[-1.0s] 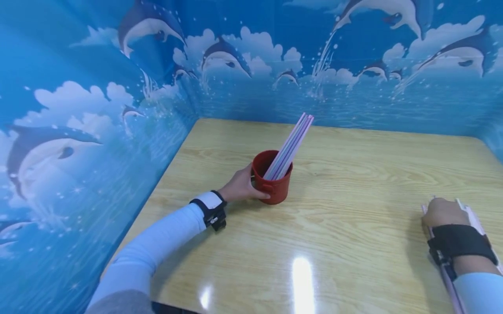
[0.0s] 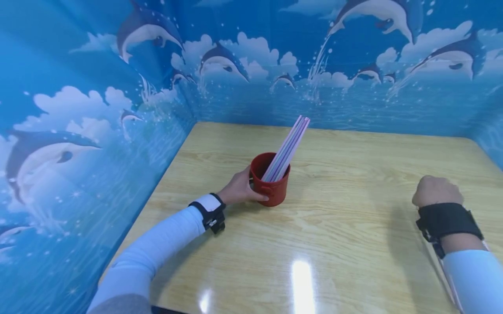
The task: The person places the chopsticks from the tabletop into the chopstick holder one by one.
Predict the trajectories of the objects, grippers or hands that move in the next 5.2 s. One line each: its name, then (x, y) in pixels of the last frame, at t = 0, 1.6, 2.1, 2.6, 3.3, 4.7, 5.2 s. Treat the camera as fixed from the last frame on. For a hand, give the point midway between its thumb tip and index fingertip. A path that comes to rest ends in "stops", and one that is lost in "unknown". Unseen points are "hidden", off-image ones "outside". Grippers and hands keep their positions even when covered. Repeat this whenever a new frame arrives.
pink straw: (435, 257) (298, 154) stops
pink straw: hidden hidden hidden (421, 243) (371, 90) (300, 152) (300, 152)
right hand: (424, 194) (348, 153) unknown

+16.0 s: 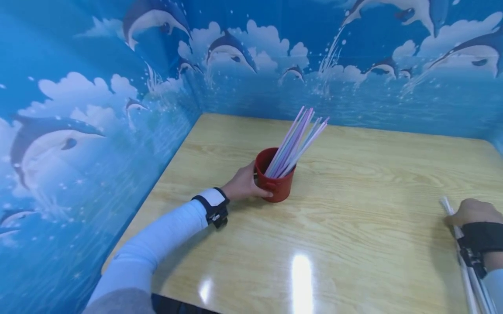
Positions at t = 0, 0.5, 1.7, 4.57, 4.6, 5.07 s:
pinkish white straw: (456, 220) (454, 207) (304, 148) hidden hidden hidden
pale green straw: (468, 247) (468, 247) (468, 247) hidden hidden (446, 175)

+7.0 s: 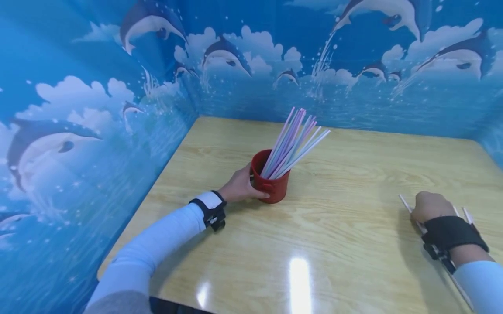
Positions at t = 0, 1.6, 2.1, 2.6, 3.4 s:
pale pink straw: hidden (291, 204) (312, 266) (308, 267) (326, 120)

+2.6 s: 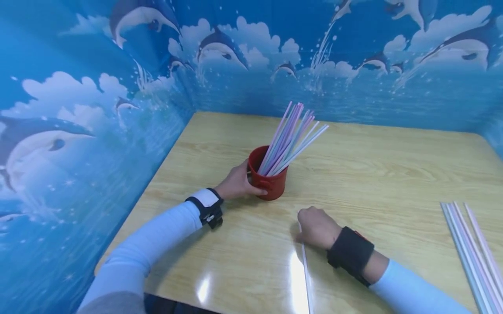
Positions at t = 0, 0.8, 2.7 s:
pale pink straw: (305, 264) (321, 117) hidden
light blue straw: (462, 258) (462, 258) (443, 234)
right hand: (300, 236) (323, 114) (422, 192)

